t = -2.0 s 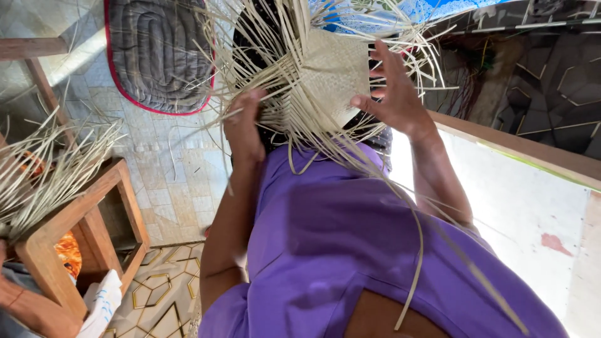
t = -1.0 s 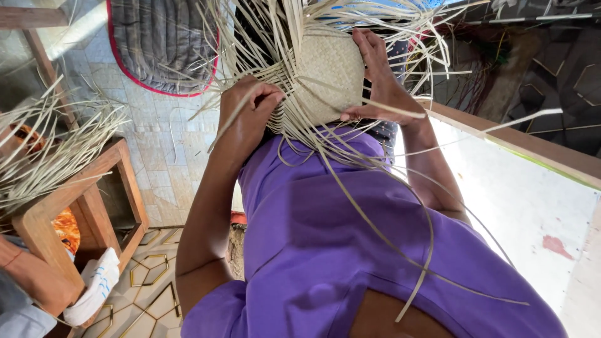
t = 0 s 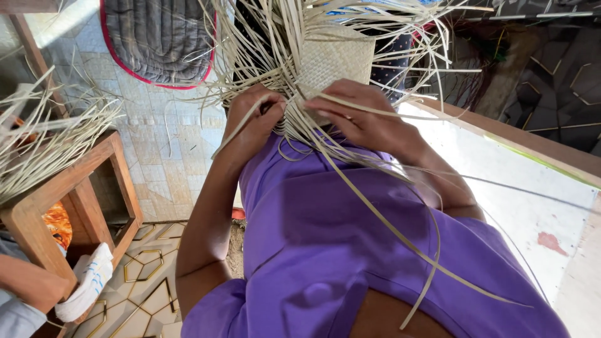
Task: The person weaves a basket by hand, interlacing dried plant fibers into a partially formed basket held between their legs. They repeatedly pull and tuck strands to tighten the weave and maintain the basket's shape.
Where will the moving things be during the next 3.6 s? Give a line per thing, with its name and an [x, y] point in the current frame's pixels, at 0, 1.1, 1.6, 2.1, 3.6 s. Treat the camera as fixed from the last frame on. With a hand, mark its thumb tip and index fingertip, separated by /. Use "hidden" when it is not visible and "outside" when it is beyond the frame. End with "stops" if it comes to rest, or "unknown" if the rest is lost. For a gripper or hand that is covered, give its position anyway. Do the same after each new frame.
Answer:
partially woven straw basket: [327, 75] [330, 74] [332, 71] [326, 72] [335, 66]
left hand: [283, 102]/[285, 103] [295, 104]/[298, 105] [296, 99]/[300, 101] [296, 92]/[295, 97] [302, 88]/[300, 99]
right hand: [320, 112]/[310, 106] [322, 140]/[336, 152] [298, 96]/[304, 105] [287, 77]/[291, 71] [319, 98]/[326, 108]

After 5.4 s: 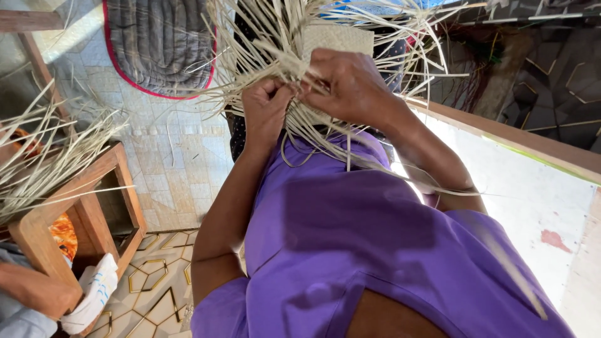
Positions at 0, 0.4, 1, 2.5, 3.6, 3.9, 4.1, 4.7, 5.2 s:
partially woven straw basket: [327, 68] [330, 74] [329, 73] [331, 79] [331, 73] [336, 74] [332, 71] [348, 66] [341, 41]
left hand: [300, 87]/[300, 93] [299, 88]/[301, 96] [306, 81]/[300, 94] [304, 86]/[308, 86] [297, 88]/[294, 106] [305, 95]/[299, 112] [274, 101]/[283, 95] [299, 87]/[300, 92] [291, 68]/[292, 70]
right hand: [302, 88]/[309, 89] [516, 130]/[511, 152] [304, 148]/[313, 147] [292, 84]/[312, 90] [360, 54]/[364, 64] [370, 71]/[365, 51] [374, 57]/[340, 52] [381, 61]/[356, 56] [375, 32]/[374, 43]

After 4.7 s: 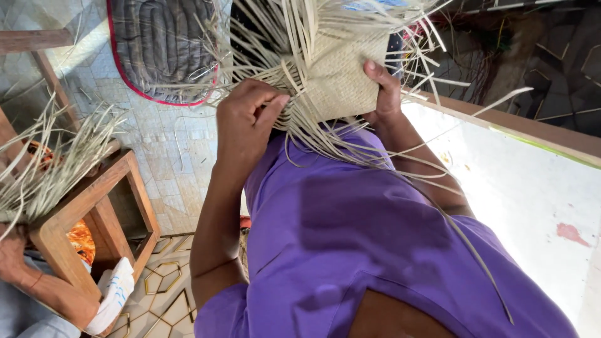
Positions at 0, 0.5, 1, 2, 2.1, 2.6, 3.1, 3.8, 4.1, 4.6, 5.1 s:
partially woven straw basket: [333, 73] [327, 48] [315, 53] [313, 48] [312, 49] [311, 53] [320, 58] [312, 63] [315, 64] [315, 60] [318, 61]
left hand: [283, 98]/[284, 102] [277, 78]/[279, 81] [275, 81]/[278, 87] [282, 90]/[281, 98] [282, 91]/[284, 97] [284, 90]/[288, 97] [292, 88]/[297, 91] [291, 87]/[289, 96] [290, 90]/[292, 90] [289, 84]/[287, 99] [290, 85]/[291, 94]
right hand: [368, 64]/[345, 61] [362, 36]/[363, 46] [355, 28]/[359, 23] [271, 85]/[273, 84] [282, 98]/[284, 96] [294, 126]/[306, 133] [305, 105]/[313, 104] [270, 87]/[281, 78] [282, 74]/[281, 70] [296, 118]/[317, 115] [299, 93]/[309, 107]

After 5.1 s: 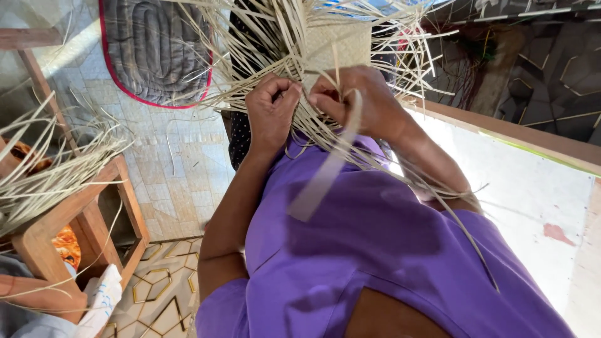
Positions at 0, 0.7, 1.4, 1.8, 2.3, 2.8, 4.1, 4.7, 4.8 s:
left hand: [297, 86]/[297, 95] [292, 80]/[293, 87] [294, 79]/[294, 87] [284, 76]/[286, 90] [294, 73]/[287, 95] [296, 77]/[282, 91] [285, 80]/[280, 103] [298, 72]/[294, 93] [299, 71]/[303, 82]
right hand: [309, 94]/[318, 108] [292, 63]/[294, 57] [288, 65]/[299, 66] [292, 88]/[304, 87] [340, 96]/[340, 111] [314, 150]/[313, 152] [272, 80]/[281, 91] [272, 83]/[281, 79] [285, 81]/[291, 74]

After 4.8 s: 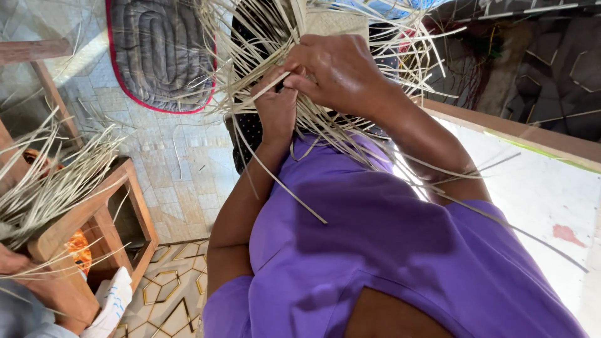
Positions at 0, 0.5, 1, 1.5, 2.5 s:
partially woven straw basket: [323, 56] [325, 57] [323, 59] [329, 57] [331, 44]
left hand: [300, 67]/[305, 79] [103, 246]/[112, 249] [138, 231]/[146, 228] [312, 91]/[306, 81] [304, 59]/[300, 71]
right hand: [286, 77]/[292, 70] [242, 130]/[223, 130] [234, 173]/[234, 176] [357, 55]/[376, 9] [322, 127]/[322, 86]

